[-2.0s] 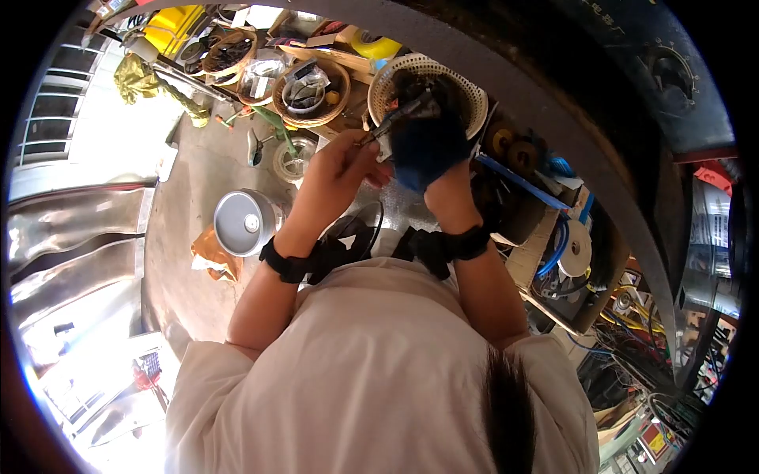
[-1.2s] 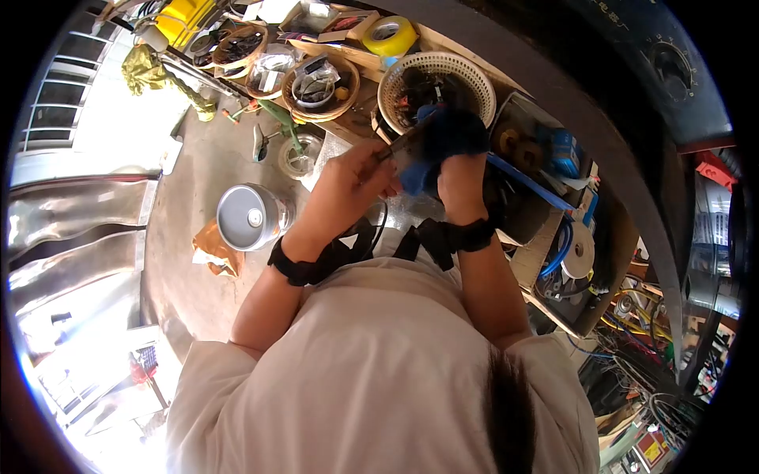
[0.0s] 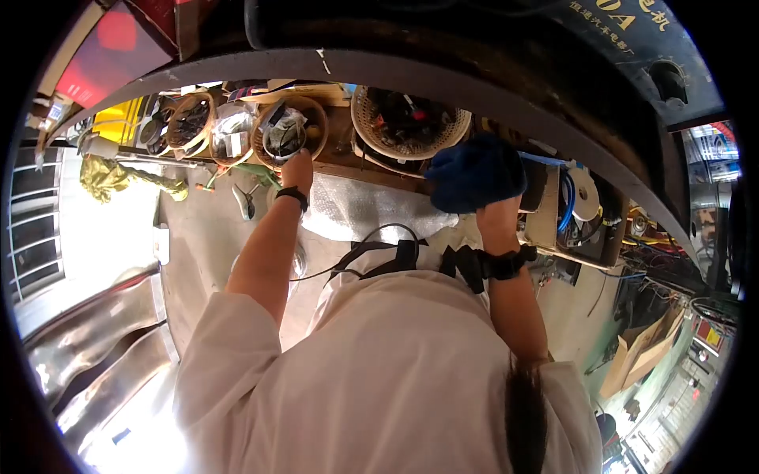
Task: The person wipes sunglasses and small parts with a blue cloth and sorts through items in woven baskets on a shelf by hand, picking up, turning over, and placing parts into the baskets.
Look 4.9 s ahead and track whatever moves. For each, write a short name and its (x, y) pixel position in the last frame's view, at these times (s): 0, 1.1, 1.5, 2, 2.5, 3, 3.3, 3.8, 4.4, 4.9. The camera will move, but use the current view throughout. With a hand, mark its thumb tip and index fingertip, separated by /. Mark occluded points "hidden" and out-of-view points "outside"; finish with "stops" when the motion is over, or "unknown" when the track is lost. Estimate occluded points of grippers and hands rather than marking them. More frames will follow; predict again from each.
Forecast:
blue cloth: (477, 173) (520, 192) (467, 169) (465, 159) (475, 168) (465, 175) (445, 189) (427, 188) (418, 200) (490, 179)
black folded sunglasses: hidden hidden (423, 133) (452, 167) (456, 183) (440, 207) (421, 209) (395, 208) (379, 225) hidden
left hand: (304, 157)/(303, 160) (397, 117)/(398, 103) (413, 145)/(414, 139) (436, 180)/(430, 169) (448, 199)/(441, 184) (441, 215)/(430, 195) (434, 209)/(417, 192) (388, 224)/(379, 216) (353, 248)/(357, 246) (296, 176)/(295, 181)
right hand: (482, 165)/(485, 147) (544, 183)/(538, 157) (449, 171)/(446, 154) (481, 159)/(473, 136) (483, 163)/(478, 141) (460, 164)/(458, 147) (435, 183)/(427, 170) (433, 182)/(425, 162) (432, 181)/(432, 158) (486, 188)/(490, 161)

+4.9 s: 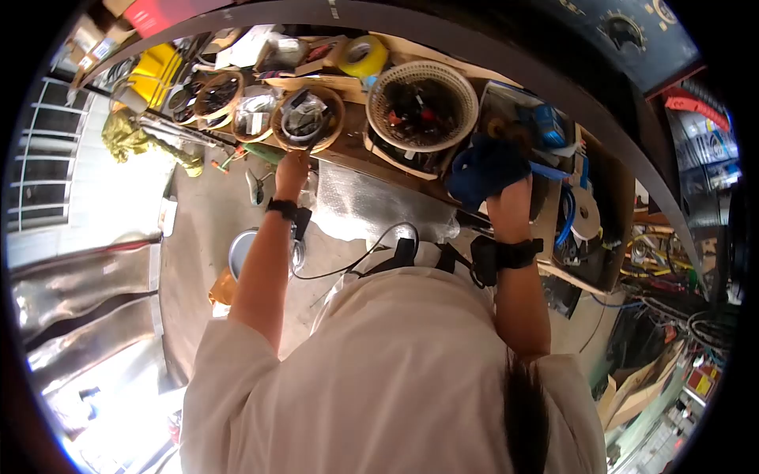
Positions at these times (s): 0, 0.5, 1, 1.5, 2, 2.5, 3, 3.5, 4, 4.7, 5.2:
blue cloth: (486, 169) (505, 178) (499, 171) (498, 170) (438, 171) (381, 192) (391, 187) (392, 185) (423, 178) (442, 172) (417, 168)
left hand: (307, 152)/(305, 158) (320, 150)/(314, 154) (328, 134)/(316, 133) (370, 137)/(369, 122) (415, 189)/(416, 165) (373, 201)/(371, 181) (380, 198)/(377, 177) (383, 195)/(381, 174) (412, 192)/(413, 168) (424, 151)/(421, 135) (349, 205)/(330, 176)
right hand: (482, 178)/(488, 152) (511, 190)/(513, 157) (504, 178)/(510, 147) (508, 171)/(507, 159) (582, 178)/(580, 170) unknown

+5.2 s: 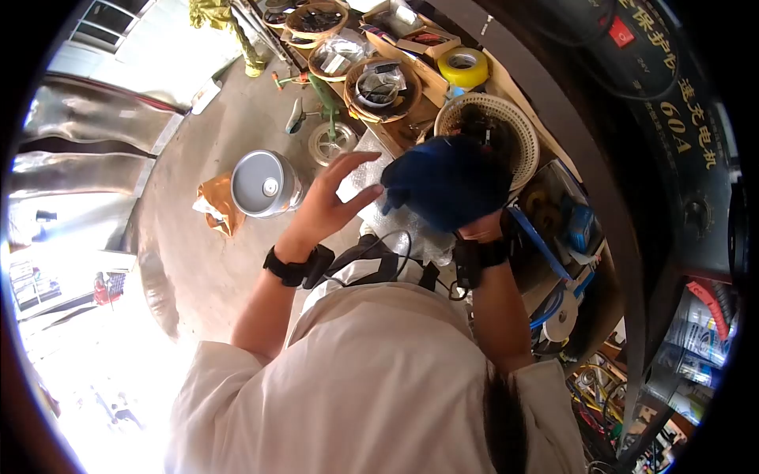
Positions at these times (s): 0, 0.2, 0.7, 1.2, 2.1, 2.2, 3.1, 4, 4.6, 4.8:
blue cloth: (456, 198) (448, 191) (430, 177) (478, 178) hidden hidden (506, 217) (485, 213) (482, 204) (481, 199)
round black and silver part: hidden hidden hidden hidden hidden hidden (500, 185) (468, 181) (484, 178) (482, 174)
left hand: (379, 193)/(378, 157) (395, 213)/(394, 179) (392, 202)/(386, 181) (434, 256)/(443, 236) (452, 145)/(452, 144) (454, 144)/(452, 143) (493, 176)/(490, 172) (456, 177)/(462, 164) (444, 195)/(435, 128) (442, 237)/(453, 195)

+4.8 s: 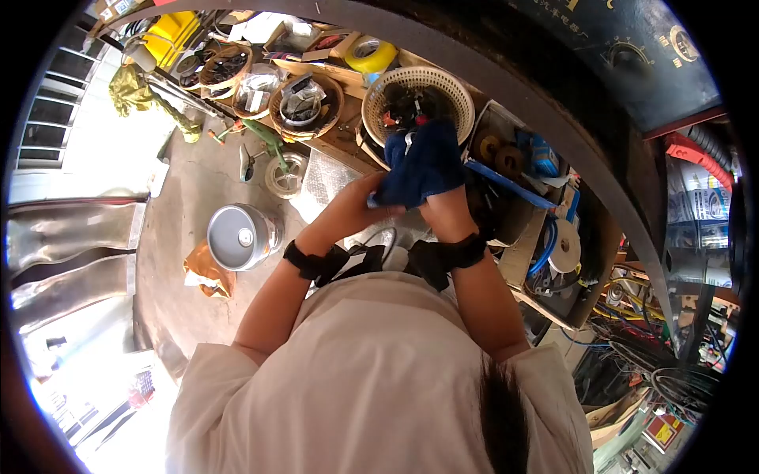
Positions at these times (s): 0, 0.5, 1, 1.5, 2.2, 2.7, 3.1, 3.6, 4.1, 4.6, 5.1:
blue cloth: (420, 164) (406, 170) (402, 171) (409, 175) (410, 151) (419, 158) (422, 162) (418, 141) (338, 159) (304, 139) (258, 99)
left hand: (398, 215)/(393, 172) (384, 167)/(380, 152) (386, 159)/(383, 140) (389, 186)/(387, 158) (366, 212)/(358, 186) (365, 212)/(357, 189) (368, 211)/(362, 189) (371, 197)/(361, 168) (338, 172)/(353, 137) (292, 193)/(297, 158) (207, 149)/(208, 134)
right hand: (400, 162)/(394, 138) (393, 170)/(406, 142) (398, 171)/(403, 145) (416, 162)/(407, 152) (412, 114)/(425, 121) (411, 125)/(439, 110) (417, 126)/(434, 109) (415, 113)/(420, 107) (390, 143)/(385, 134) (309, 139)/(306, 142) (256, 106)/(257, 107)

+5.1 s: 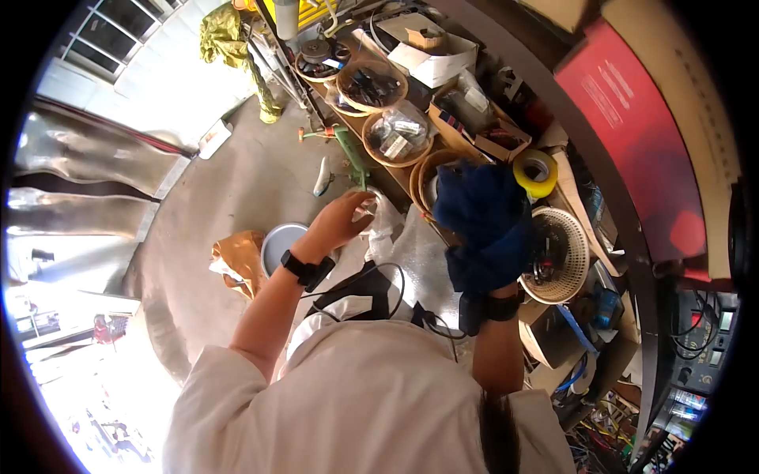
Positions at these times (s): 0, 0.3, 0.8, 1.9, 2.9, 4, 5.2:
blue cloth: (484, 225) (445, 210) (370, 148) (365, 145) (368, 137) (395, 222) (556, 308)
small metal part: hidden hidden hidden hidden hidden (386, 186) (528, 225)
left hand: (370, 218)/(374, 196) (321, 147)/(318, 134) (312, 68)/(311, 64) (315, 65)/(310, 67) (331, 73)/(334, 73) (395, 188)/(390, 178) (544, 243)/(536, 235)
right hand: (482, 235)/(477, 231) (430, 199)/(428, 195) (352, 148)/(358, 144) (356, 147)/(362, 131) (360, 136)/(365, 128) (375, 221)/(374, 189) (559, 305)/(571, 292)

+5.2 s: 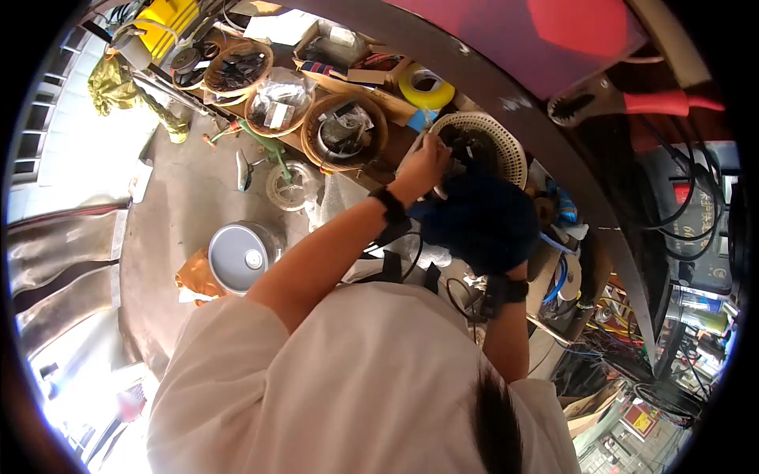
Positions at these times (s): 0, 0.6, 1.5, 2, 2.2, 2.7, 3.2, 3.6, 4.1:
blue cloth: (480, 220) (510, 229) (424, 199) (438, 206) (452, 200) (501, 237) (532, 270) (538, 282) (533, 273)
brown woven basket of sunglasses: (238, 69) (238, 69) (239, 68) (225, 69) (262, 91) (379, 168) (466, 192) (468, 187) (469, 164)
left hand: (449, 151)/(438, 146) (432, 165)/(427, 147) (225, 89)/(229, 92) (216, 95)/(218, 90) (238, 121)/(243, 114) (337, 193)/(336, 164) (422, 211)/(422, 182) (434, 208)/(432, 188) (441, 176)/(434, 161)
right hand: (482, 215)/(494, 196) (528, 229)/(531, 213) (439, 195)/(452, 184) (465, 204)/(475, 193) (473, 205)/(482, 191) (515, 238)/(520, 220) (546, 266)/(549, 247) (556, 282)/(560, 264) (550, 277)/(554, 259)

